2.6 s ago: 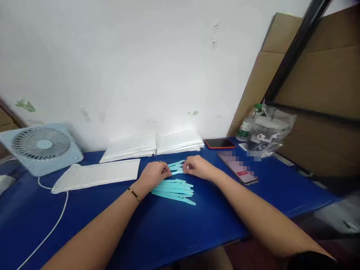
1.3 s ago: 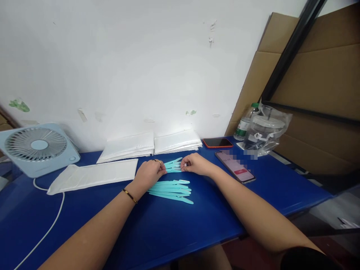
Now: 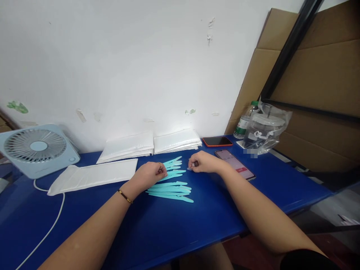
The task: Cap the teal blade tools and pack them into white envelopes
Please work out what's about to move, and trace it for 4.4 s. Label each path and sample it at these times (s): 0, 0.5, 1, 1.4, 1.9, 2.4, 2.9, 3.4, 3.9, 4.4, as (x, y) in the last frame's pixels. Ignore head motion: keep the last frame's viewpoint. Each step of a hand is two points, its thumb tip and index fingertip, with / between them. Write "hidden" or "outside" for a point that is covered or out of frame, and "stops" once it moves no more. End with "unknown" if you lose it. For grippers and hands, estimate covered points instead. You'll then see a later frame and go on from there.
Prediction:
left hand: (168, 174)/(165, 178) (168, 174)/(165, 177) (167, 172)/(165, 174) (165, 182)/(163, 182) (166, 178)/(163, 180) (163, 175)/(162, 177) (165, 168)/(164, 170) (167, 184)/(166, 186) (166, 175)/(164, 176) (168, 176)/(166, 177)
right hand: (194, 169)/(190, 170) (192, 171)/(188, 171) (184, 170)/(179, 170) (209, 167)/(202, 165) (188, 179)/(188, 176) (186, 176)/(186, 175) (181, 167)/(178, 167) (197, 163)/(197, 162) (190, 172)/(187, 172) (186, 174)/(183, 175)

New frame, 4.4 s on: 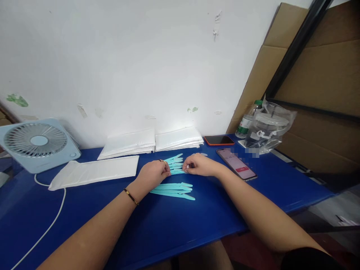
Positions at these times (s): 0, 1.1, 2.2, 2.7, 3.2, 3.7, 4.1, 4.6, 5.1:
teal blade tool: hidden hidden hidden (170, 192) (170, 192) (170, 192) (170, 192) (177, 191) (176, 185)
teal blade tool: hidden hidden (176, 187) (176, 184) (178, 183) (176, 181) (176, 180) hidden hidden
left hand: (169, 173)/(167, 175) (170, 177)/(167, 179) (174, 189)/(171, 188) (172, 183)/(170, 184) (173, 185)/(171, 185) (168, 183)/(168, 184) (169, 181)/(170, 184) (176, 194)/(174, 190) (173, 186)/(171, 187)
right hand: (188, 172)/(184, 173) (195, 178)/(193, 176) (200, 173)/(188, 165) (195, 174)/(193, 173) (193, 182)/(191, 180) (191, 182)/(189, 180) (184, 181)/(183, 179) (207, 162)/(202, 161) (200, 176)/(199, 176)

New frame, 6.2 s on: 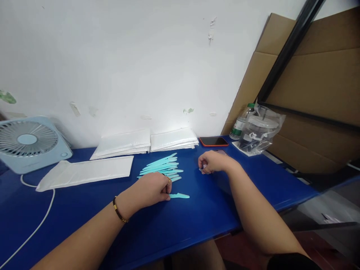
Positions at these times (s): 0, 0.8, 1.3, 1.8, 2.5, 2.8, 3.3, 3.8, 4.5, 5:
bunch of teal blade tools: (163, 167) (163, 167) (163, 167) (163, 167) (163, 167) (168, 172) (171, 174) (168, 162) (166, 173) (165, 173)
teal blade tool: (172, 196) (172, 194) (171, 190) (172, 187) (174, 183) hidden hidden hidden hidden hidden
small clear blade cap: (202, 170) (192, 175) (190, 177) (185, 182) (181, 182) hidden hidden hidden hidden hidden
left hand: (169, 199)/(167, 197) (170, 196)/(167, 195) (170, 192)/(166, 192) (170, 189)/(165, 190) (171, 188)/(169, 185) (166, 191)/(160, 156) (162, 180)/(164, 178) (173, 170)/(173, 169) (161, 175)/(161, 172) (157, 169)/(156, 170)
right hand: (205, 174)/(201, 170) (196, 178)/(194, 175) (193, 178)/(191, 178) (192, 185)/(189, 183) (188, 184)/(183, 182) (186, 188)/(172, 152) (179, 178)/(173, 175) (158, 169)/(156, 157) (173, 179)/(169, 174) (165, 178)/(167, 174)

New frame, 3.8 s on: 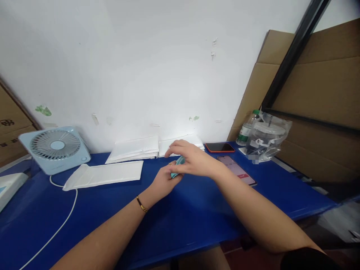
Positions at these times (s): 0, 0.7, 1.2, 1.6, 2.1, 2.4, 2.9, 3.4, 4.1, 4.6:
white padded envelope: (104, 174) (104, 174) (104, 174) (104, 174) (101, 173) (126, 186) (162, 211) (161, 194) (153, 206) (153, 203)
bunch of teal blade tools: (177, 167) (174, 177) (173, 177) (172, 177) (173, 167) (178, 163) (183, 161) (199, 180) hidden hidden
left hand: (181, 174)/(181, 173) (170, 178)/(169, 176) (165, 173)/(165, 174) (165, 173)/(166, 174) (138, 176)/(138, 169) (124, 212)/(139, 211) (159, 246)/(163, 188) (165, 201)/(170, 181) (179, 199)/(179, 189) (183, 199)/(182, 188)
right hand: (168, 172)/(166, 161) (181, 183)/(177, 178) (173, 181)/(174, 178) (173, 181)/(174, 179) (178, 172)/(180, 172) (181, 168)/(183, 168) (187, 166)/(188, 165) (210, 180)/(210, 178) (196, 200)/(173, 175) (187, 171)/(175, 165)

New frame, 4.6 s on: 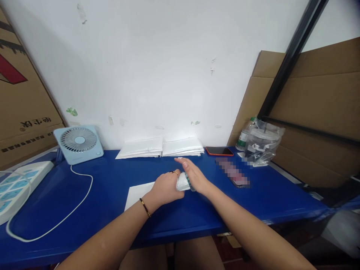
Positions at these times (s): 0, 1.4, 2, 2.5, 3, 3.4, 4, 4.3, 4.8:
white padded envelope: (156, 191) (162, 183) (160, 180) (160, 175) (153, 147) (144, 144) stops
white padded envelope: (182, 146) (182, 146) (182, 146) (182, 146) (182, 146) (182, 146) (182, 146) (178, 144) (174, 167)
left hand: (181, 191)/(181, 181) (159, 202)/(158, 210) (157, 199)/(154, 202) (156, 181)/(156, 189) (137, 152)/(136, 149) (130, 145)/(127, 143) (135, 147)/(136, 143) (135, 148)/(135, 142) (166, 184)/(168, 159)
right hand: (185, 164)/(176, 160) (181, 190)/(184, 196) (176, 191)/(177, 189) (177, 187)/(171, 184) (172, 145)/(173, 144) (159, 140)/(159, 138) (177, 152)/(169, 139) (190, 147)/(184, 143) (184, 178)/(176, 173)

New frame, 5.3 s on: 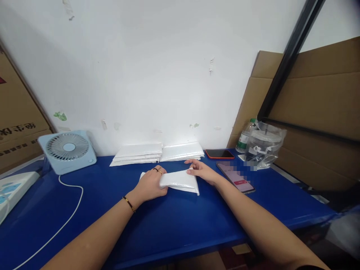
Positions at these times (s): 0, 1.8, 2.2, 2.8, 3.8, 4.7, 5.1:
white padded envelope: (174, 181) hidden (112, 168) (122, 176) stops
bunch of teal blade tools: hidden (169, 185) (166, 187) (177, 189) (175, 197) stops
right hand: (189, 172)/(186, 163) (179, 193)/(173, 179) (179, 195)/(173, 181) (203, 198)/(188, 169) (193, 177)/(193, 176) (191, 173)/(192, 173) (184, 182)/(187, 182)

